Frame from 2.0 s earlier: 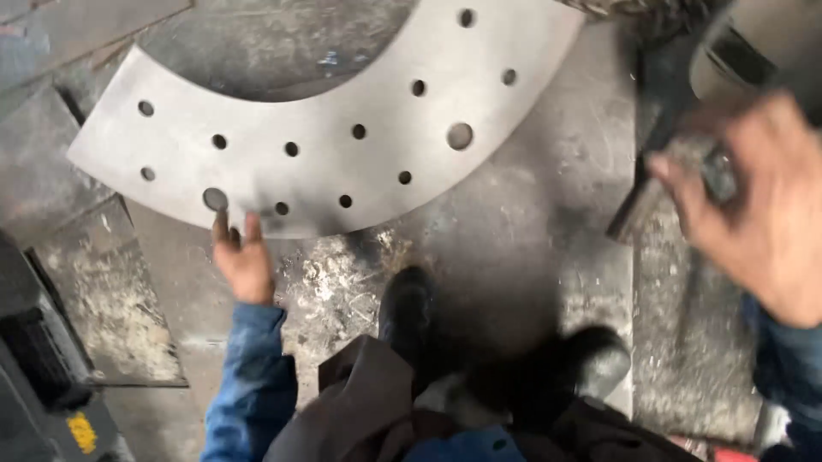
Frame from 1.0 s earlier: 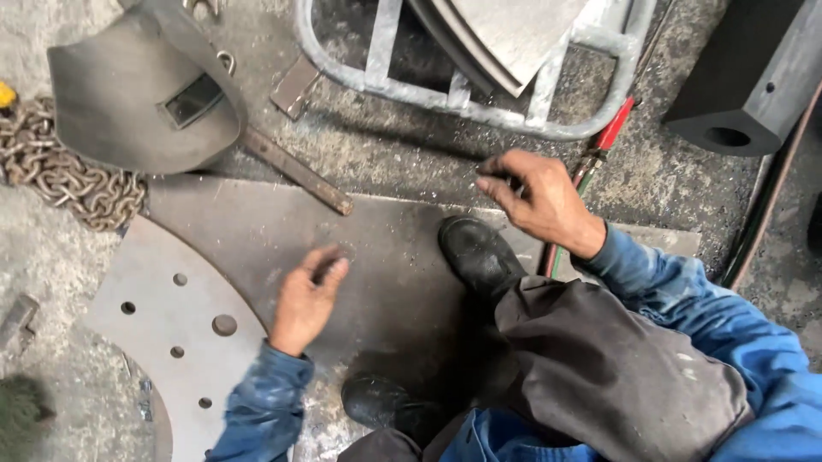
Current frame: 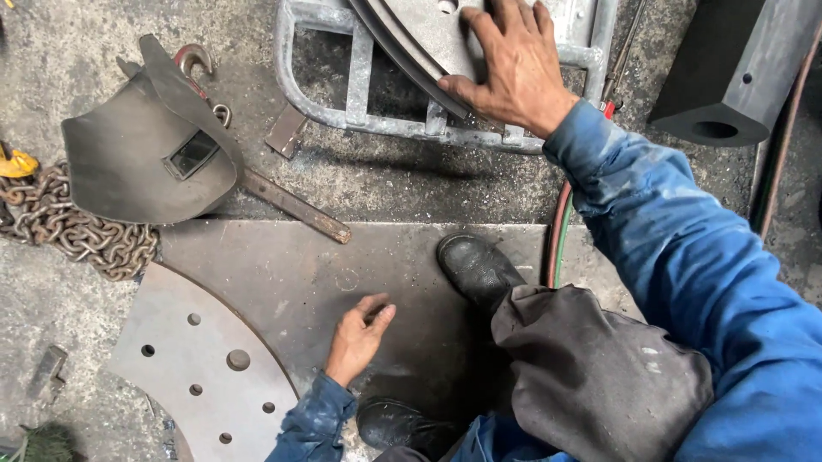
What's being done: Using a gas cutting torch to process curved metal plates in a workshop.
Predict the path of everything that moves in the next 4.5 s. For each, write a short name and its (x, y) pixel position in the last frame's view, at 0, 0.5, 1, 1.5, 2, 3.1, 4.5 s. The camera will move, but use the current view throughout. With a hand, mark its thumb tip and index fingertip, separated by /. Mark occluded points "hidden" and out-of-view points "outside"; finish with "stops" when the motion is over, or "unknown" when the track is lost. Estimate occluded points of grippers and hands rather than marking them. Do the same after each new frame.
curved steel plate with holes: (469, 28) outside outside outside (536, 18) (475, 37) (419, 148)
left hand: (391, 308)/(385, 297) (347, 143)/(331, 142) (327, 112)/(341, 127) (329, 110)/(340, 125) (330, 113)/(341, 128) (452, 160)/(451, 165) (360, 269)/(347, 275)
right hand: (447, 81)/(470, 12) (375, 13)/outside outside (484, 32)/outside outside (559, 43)/(596, 18) (473, 219)/(474, 216)

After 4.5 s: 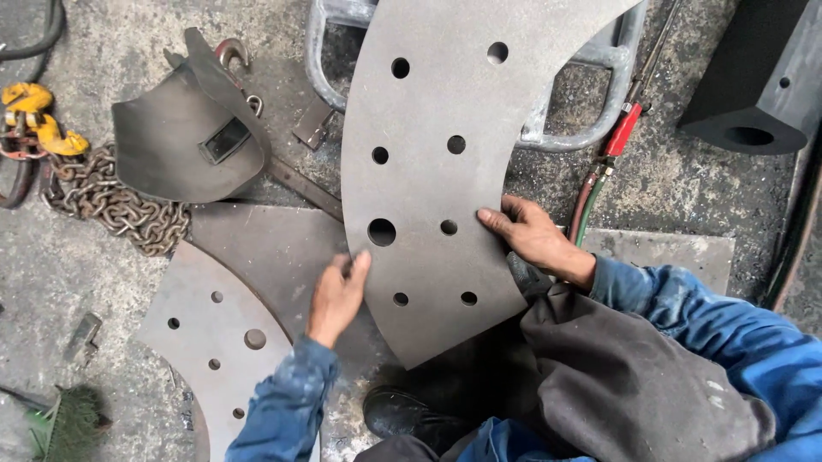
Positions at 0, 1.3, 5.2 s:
curved steel plate with holes: (430, 141) (434, 157) outside
left hand: (368, 258)/(357, 264) (358, 212)/(358, 211) outside
right hand: (481, 214)/(483, 213) (488, 247)/(483, 240) (265, 231)/(269, 216)

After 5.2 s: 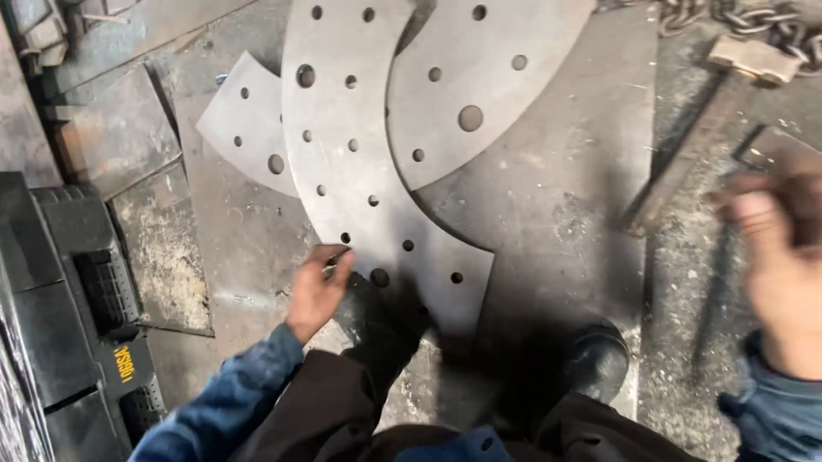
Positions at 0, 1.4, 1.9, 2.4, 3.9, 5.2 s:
gas cutting torch with red handle: outside outside outside hidden (390, 82) (669, 78)
lifting chain with hooks: (732, 18) hidden hidden hidden outside outside
left hand: (348, 253)/(343, 247) outside/(418, 447) outside (585, 365)/(606, 317) (356, 107)/(375, 130) outside
right hand: (741, 196)/(752, 190) outside unknown

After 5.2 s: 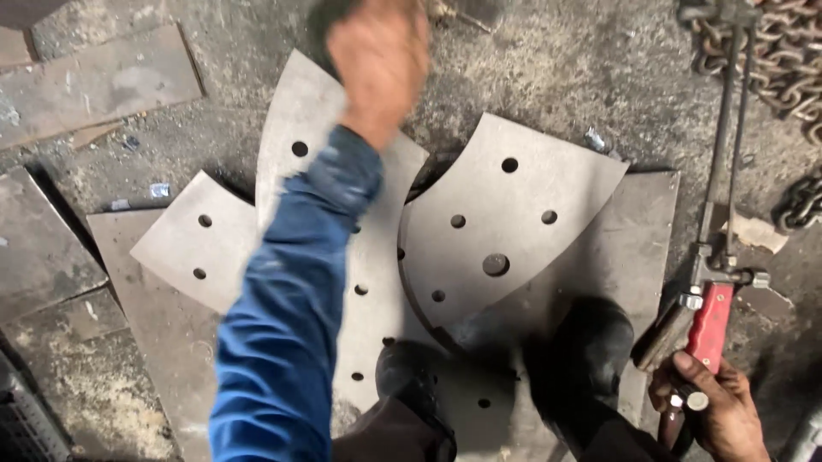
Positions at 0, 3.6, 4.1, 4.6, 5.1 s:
gas cutting torch with red handle: (713, 282) (665, 242) stops
green broom: (331, 26) outside stops
right hand: (683, 362)/(671, 373) outside outside outside/(660, 456) outside

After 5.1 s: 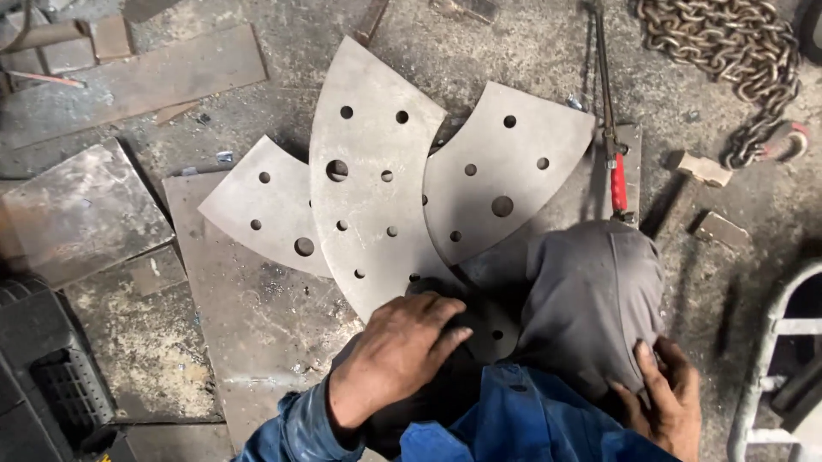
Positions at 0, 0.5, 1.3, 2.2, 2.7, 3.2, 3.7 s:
left hand: (470, 339)/(464, 311) (434, 345)/(430, 326) (367, 396)/(327, 373) outside outside outside outside
right hand: (612, 385)/(638, 346) (605, 386)/(598, 352) outside outside outside outside unknown

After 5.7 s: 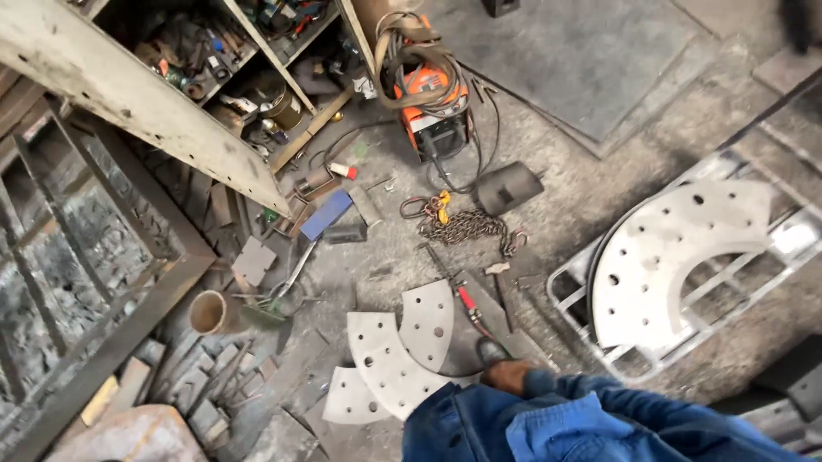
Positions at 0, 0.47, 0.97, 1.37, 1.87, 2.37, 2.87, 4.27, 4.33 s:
gas cutting torch with red handle: (460, 289) (460, 289) (460, 289) (460, 289) (460, 289) (455, 284) (417, 313) (422, 304) (422, 304)
right hand: (487, 389)/(490, 384) (486, 385)/(486, 381) (482, 386)/(481, 383) (437, 329)/(438, 326) (481, 309)/(490, 301) (478, 301)/(478, 307) (452, 327)/(451, 331) (429, 310)/(430, 312) (429, 309)/(432, 311)

